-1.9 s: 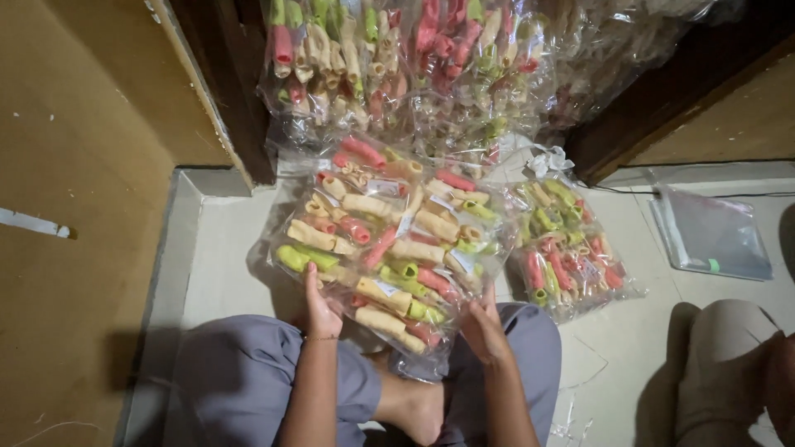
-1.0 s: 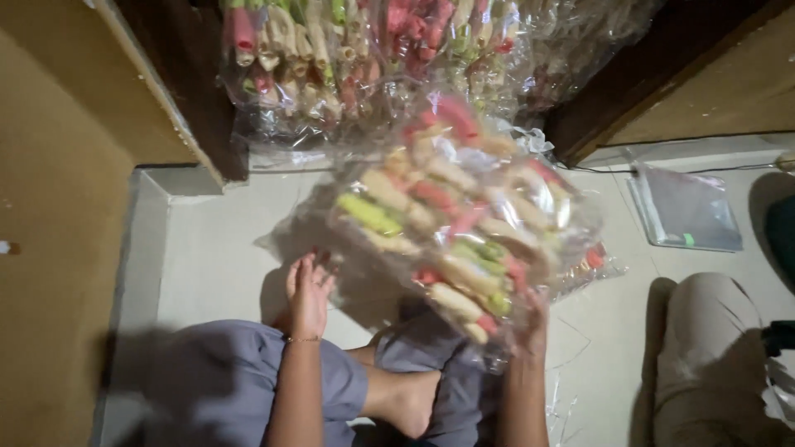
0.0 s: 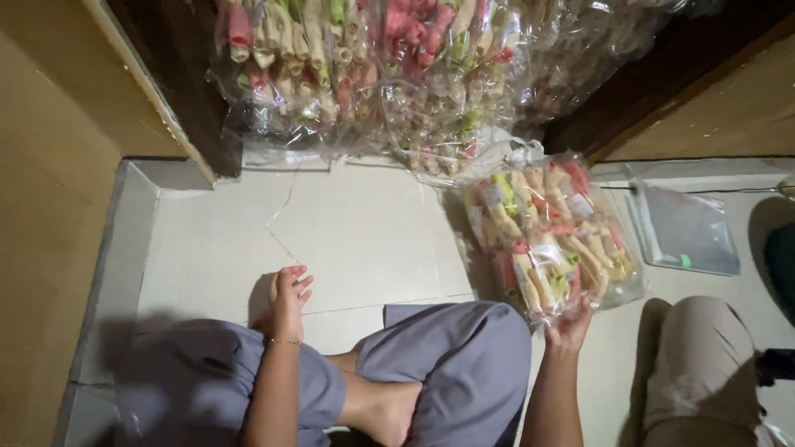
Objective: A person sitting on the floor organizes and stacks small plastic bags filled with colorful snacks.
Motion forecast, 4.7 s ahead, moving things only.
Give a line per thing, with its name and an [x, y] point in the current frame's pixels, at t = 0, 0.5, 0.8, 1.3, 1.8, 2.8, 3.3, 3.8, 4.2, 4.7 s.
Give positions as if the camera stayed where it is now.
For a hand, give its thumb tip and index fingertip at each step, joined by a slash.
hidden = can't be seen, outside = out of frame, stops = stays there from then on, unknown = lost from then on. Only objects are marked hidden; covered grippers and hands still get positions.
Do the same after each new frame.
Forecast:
large clear bag of colorful snack packets: [450, 35] [450, 35] [450, 35] [450, 35] [450, 35] [436, 25] [441, 37] [443, 39] [444, 40] [445, 66]
left hand: [286, 267]/[297, 267] [291, 269]/[300, 268] [299, 272]/[300, 266] [352, 314]/[332, 295] [337, 334]/[329, 283] [349, 334]/[329, 282] [351, 334]/[328, 281] [323, 334]/[327, 283] [339, 332]/[327, 280] [358, 332]/[329, 280]
right hand: [587, 291]/[578, 265] [586, 279]/[575, 260] [574, 308]/[596, 324] [444, 325]/[468, 292] [425, 101]/[415, 102] [422, 129]/[427, 105] [462, 112]/[460, 106] [460, 82]/[450, 90] [461, 95]/[447, 108] [465, 137]/[462, 134]

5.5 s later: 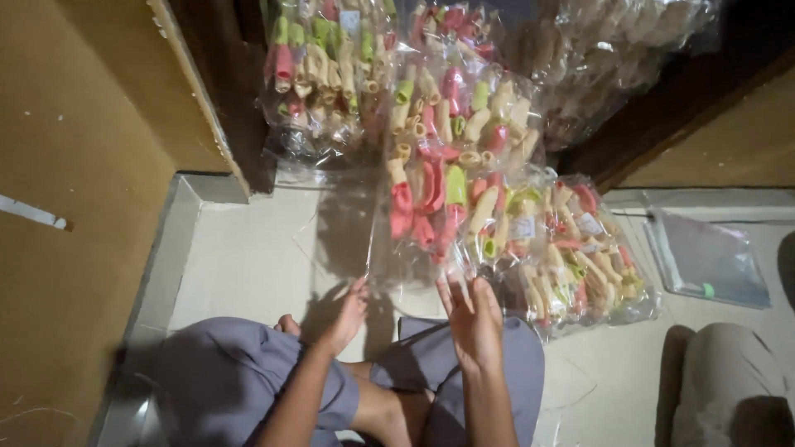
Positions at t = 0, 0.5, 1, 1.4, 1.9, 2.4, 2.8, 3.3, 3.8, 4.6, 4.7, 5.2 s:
large clear bag of colorful snack packets: [462, 168] [436, 259] [405, 267] [395, 255] [394, 250] [389, 250] [389, 245] [390, 248] stops
left hand: [357, 288]/[370, 276] [362, 346]/[358, 323] [356, 359]/[350, 330] [356, 348]/[338, 321] [382, 362]/[371, 301] [375, 325]/[370, 323] [372, 324]/[369, 321] [374, 324]/[370, 318] [377, 327]/[373, 320] stops
right hand: [481, 282]/[472, 284] [458, 367]/[448, 371] [435, 348]/[432, 352] [408, 327]/[407, 329] [404, 377]/[401, 358] [375, 354]/[371, 324] [355, 270]/[350, 240] [353, 236]/[364, 209] [350, 233]/[352, 220] [429, 238]/[440, 227] [425, 237]/[436, 225] [427, 244]/[444, 229]

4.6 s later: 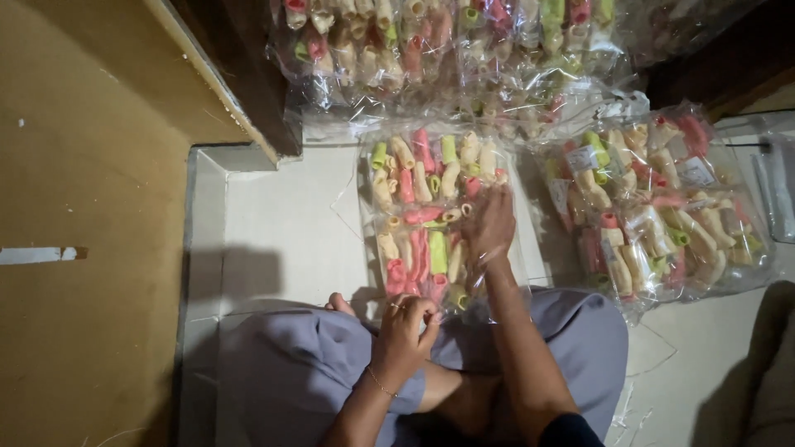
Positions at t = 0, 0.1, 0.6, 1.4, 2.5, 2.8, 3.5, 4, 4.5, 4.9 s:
right hand: [485, 199]/[498, 183] [481, 200]/[495, 185] [483, 205]/[503, 186] [509, 198]/[513, 201] [470, 212]/[490, 180] [470, 202]/[488, 197] [467, 210]/[489, 191] [512, 197]/[512, 183] [486, 193]/[510, 181] [474, 198]/[492, 180]

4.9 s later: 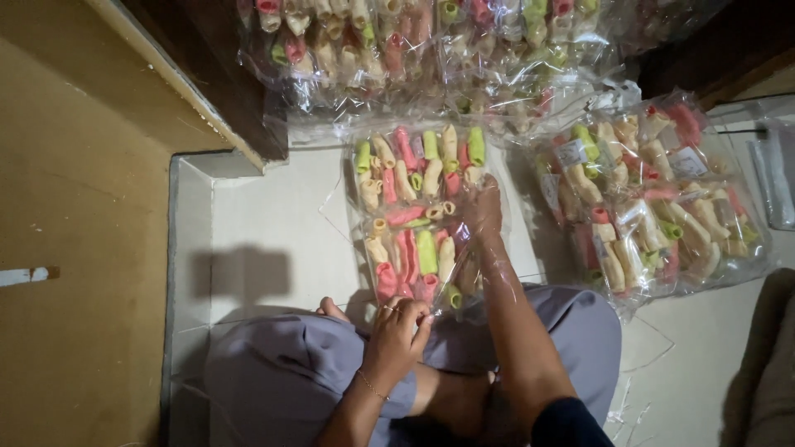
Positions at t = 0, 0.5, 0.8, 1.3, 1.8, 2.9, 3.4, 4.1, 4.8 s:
left hand: [429, 320]/[425, 311] [432, 320]/[428, 315] [436, 321]/[433, 316] [427, 341]/[411, 294] [364, 326]/[353, 281] [360, 329]/[354, 282] [363, 327]/[356, 282] [363, 328]/[356, 283] [358, 336]/[356, 286]
right hand: [467, 192]/[485, 173] [424, 331]/[441, 272] [430, 302]/[437, 253] [426, 305]/[449, 254] [408, 315]/[405, 295] [388, 301]/[394, 278] [386, 283]/[393, 267] [385, 262]/[389, 265] [381, 276]/[395, 265]

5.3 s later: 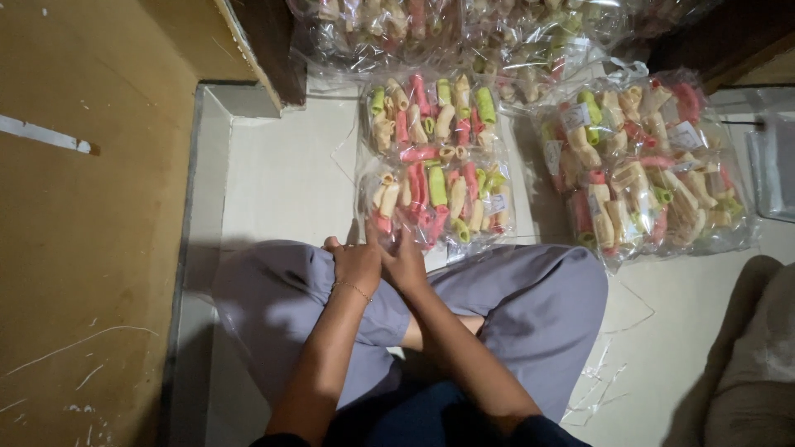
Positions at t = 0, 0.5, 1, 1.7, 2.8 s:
right hand: [369, 246]/[396, 214] [376, 244]/[382, 220] [407, 256]/[438, 244] [396, 223]/[408, 218] [417, 244]/[435, 229]

